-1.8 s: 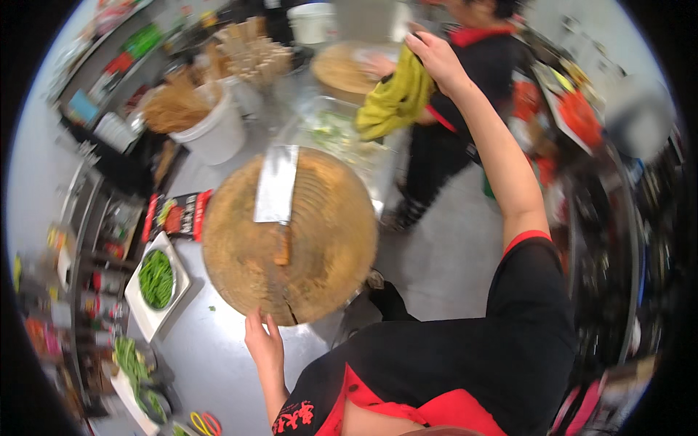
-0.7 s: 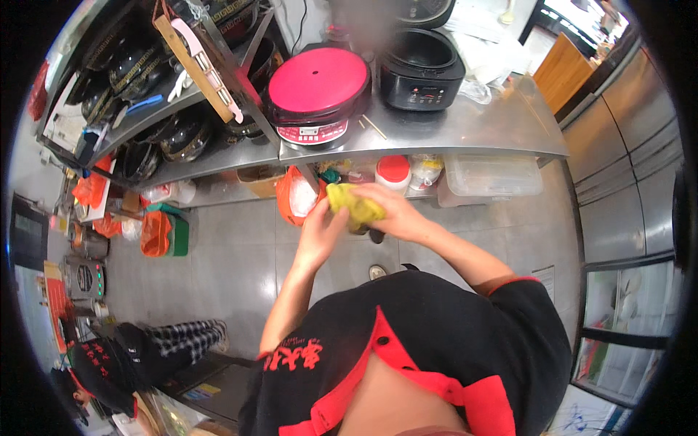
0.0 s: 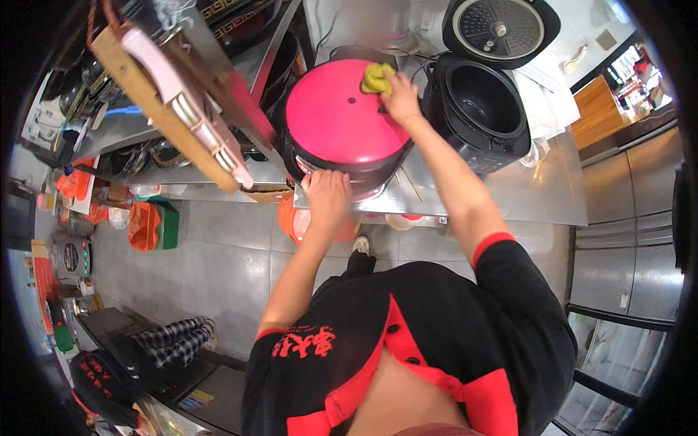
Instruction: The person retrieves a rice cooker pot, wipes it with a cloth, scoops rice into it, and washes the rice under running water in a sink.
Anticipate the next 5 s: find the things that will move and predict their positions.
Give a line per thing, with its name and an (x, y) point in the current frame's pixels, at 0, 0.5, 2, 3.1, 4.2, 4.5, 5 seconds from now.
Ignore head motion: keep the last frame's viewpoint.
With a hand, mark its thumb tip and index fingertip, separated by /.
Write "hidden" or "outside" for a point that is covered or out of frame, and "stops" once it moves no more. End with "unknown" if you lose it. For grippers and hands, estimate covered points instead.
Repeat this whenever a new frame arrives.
yellow and black cloth: (377, 78) (385, 167) (503, 85) (519, 71) (491, 54) (569, 74) (541, 131)
black hinged rice cooker lid: (499, 29) (499, 29) (499, 29) (502, 21) (491, 85) (505, 47) (500, 34)
left hand: (344, 178)/(340, 179) (334, 187)/(329, 188) (440, 129)/(417, 107) (490, 18)/outside (481, 118)/(491, 105) (492, 56)/(502, 37) (453, 62)/(443, 47)
right hand: (381, 93)/(382, 72) (402, 185)/(391, 169) (510, 89)/(506, 84) (530, 82)/(526, 71) (495, 65)/(491, 57) (583, 93)/(572, 79) (552, 128)/(548, 131)

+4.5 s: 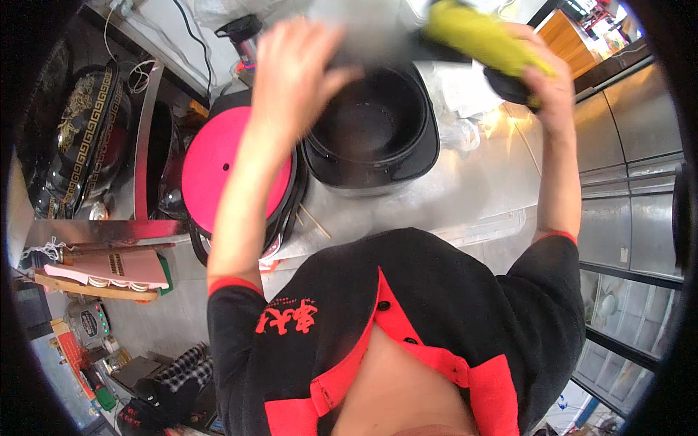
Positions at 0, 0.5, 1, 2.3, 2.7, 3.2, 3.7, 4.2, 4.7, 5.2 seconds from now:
yellow and black cloth: (485, 44) (471, 124) (435, 101) (299, 176) (329, 174) (317, 177) (337, 79) (392, 78) (322, 157) (437, 117)
black rice cooker inner pot: (365, 114) (364, 113) (357, 109) (190, 210) (204, 201) stops
black hinged rice cooker lid: (365, 38) (351, 24) stops
left hand: (335, 69)/(337, 34) (316, 80)/(296, 67) (309, 105)/(307, 103) (180, 270)/(171, 265) (188, 256)/(180, 254) (186, 257)/(180, 256) (184, 257)/(179, 253) (180, 254)/(175, 249) (178, 247)/(174, 247) (175, 247)/(176, 244)
right hand: (515, 73)/(494, 50) (486, 118)/(484, 118) (438, 108)/(440, 100) (324, 180)/(315, 170) (336, 159)/(333, 154) (330, 173)/(326, 170) (350, 81)/(352, 77) (407, 88)/(408, 83) (358, 175)/(346, 164) (457, 135)/(450, 124)

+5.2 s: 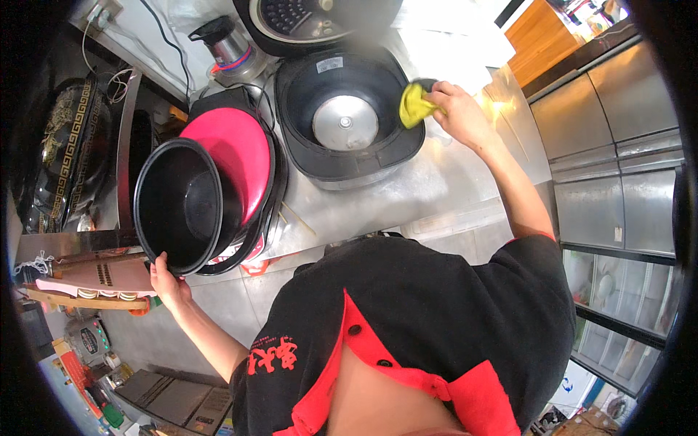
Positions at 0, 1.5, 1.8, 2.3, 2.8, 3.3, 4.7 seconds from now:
yellow and black cloth: (417, 104) (217, 197) (313, 229) (489, 129) (473, 153) (329, 157) (506, 239)
black rice cooker inner pot: (185, 206) (147, 221) (164, 198) (193, 158) (167, 224) (161, 203) (542, 293)
left hand: (161, 252)/(162, 249) (163, 290)/(160, 274) (170, 268)/(168, 246) (192, 247)/(195, 223) (210, 307)/(200, 285) (188, 289)/(179, 263) (503, 293)/(516, 278)
right hand: (438, 121)/(431, 111) (242, 214)/(231, 207) (325, 243)/(324, 238) (487, 145)/(492, 134) (478, 150)/(476, 141) (356, 170)/(349, 158) (522, 370)/(530, 342)

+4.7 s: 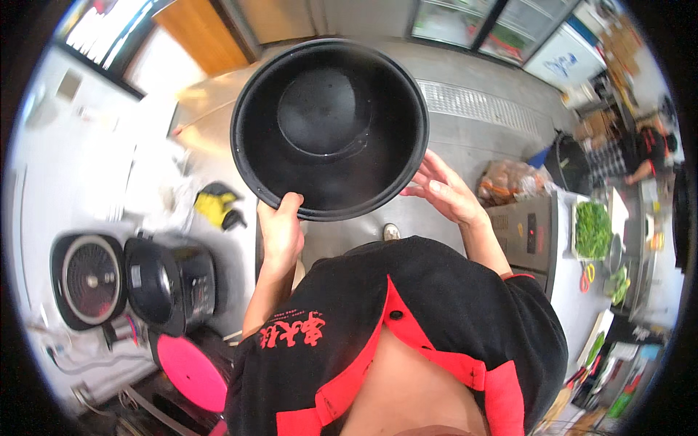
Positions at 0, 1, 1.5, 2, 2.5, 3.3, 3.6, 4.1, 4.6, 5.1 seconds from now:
black rice cooker inner pot: (329, 129) (512, 100) (572, 105) (578, 52) (586, 59) (599, 89) (603, 89) (607, 93) (611, 79) (613, 68)
long steel and blue box: hidden (581, 27) (581, 27) (581, 27) (581, 27) (581, 27) (581, 27) (581, 27) (566, 24) (571, 26)
left hand: (298, 197)/(292, 172) (468, 65)/(466, 67) (519, 55)/(519, 58) (523, 36)/(521, 39) (553, 45)/(550, 46) (584, 55)/(581, 55) (585, 41)/(584, 40) (590, 32)/(589, 33) (575, 18)/(569, 15) (578, 21)/(571, 18)
right hand: (431, 179)/(408, 147) (522, 133)/(529, 129) (577, 124)/(587, 128) (587, 71)/(599, 67) (594, 75)/(604, 74) (602, 99)/(601, 99) (604, 96)/(604, 98) (607, 98)/(608, 99) (615, 87)/(615, 88) (616, 74)/(616, 74)

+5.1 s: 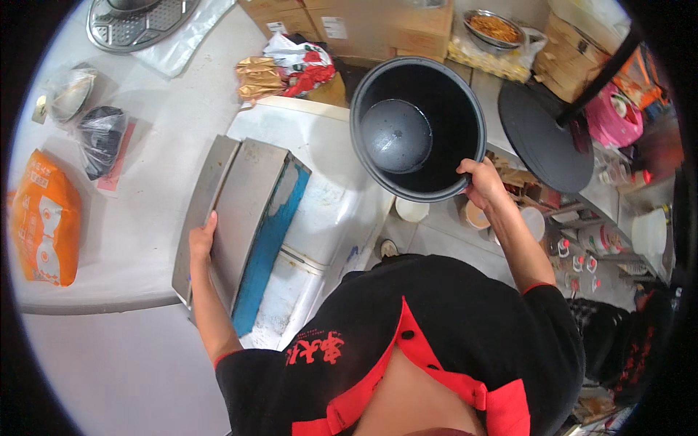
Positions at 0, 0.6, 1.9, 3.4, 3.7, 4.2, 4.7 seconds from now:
black rice cooker inner pot: (418, 130) (298, 144) (348, 101) (348, 101) hidden hidden hidden
long steel and blue box: (242, 231) (221, 267) (367, 113) hidden hidden hidden hidden
white round bucket lid: (412, 143) (412, 143) (403, 158) stops
left hand: (213, 214)/(213, 232) (183, 253)/(190, 266) (376, 123)/(372, 119) (432, 152)/(438, 149) (436, 156)/(438, 155) (423, 149)/(428, 147) (426, 177)/(428, 178)
right hand: (457, 166)/(454, 162) (331, 151)/(332, 155) (417, 174)/(422, 181) (425, 160)/(432, 157) (425, 164)/(433, 159) stops

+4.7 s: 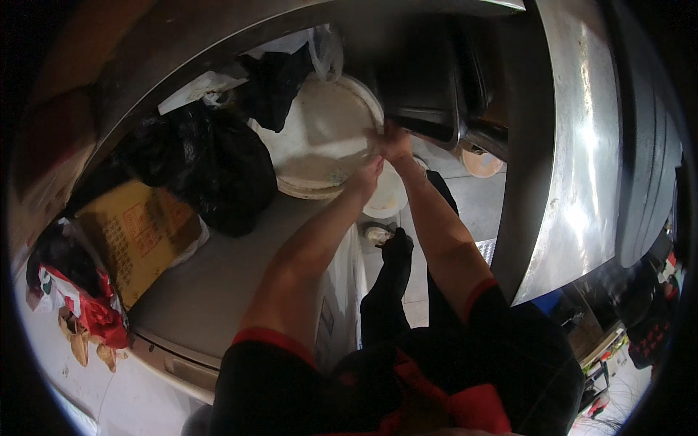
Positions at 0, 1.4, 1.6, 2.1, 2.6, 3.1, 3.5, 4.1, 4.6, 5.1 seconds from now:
white round bucket lid: (318, 135) (317, 141) (315, 146) (330, 169) (364, 208) (361, 244) stops
small white scoop bowl: hidden hidden hidden (302, 147) (302, 147) (302, 147) (304, 149) (284, 154) (308, 151) (298, 151)
left hand: (385, 168)/(388, 161) (270, 114)/(255, 107) (268, 131)/(252, 125) (289, 187)/(274, 178) (329, 253)/(325, 248) (364, 279)/(364, 273) (370, 287)/(369, 277) stops
right hand: (364, 132)/(377, 122) (371, 149)/(382, 147) (372, 151)/(383, 144) (380, 158)/(390, 142) (418, 157)/(418, 148) (370, 148)/(378, 136) (346, 147)/(350, 147) (341, 140)/(328, 123) (348, 150)/(355, 151) (349, 149)/(354, 154)

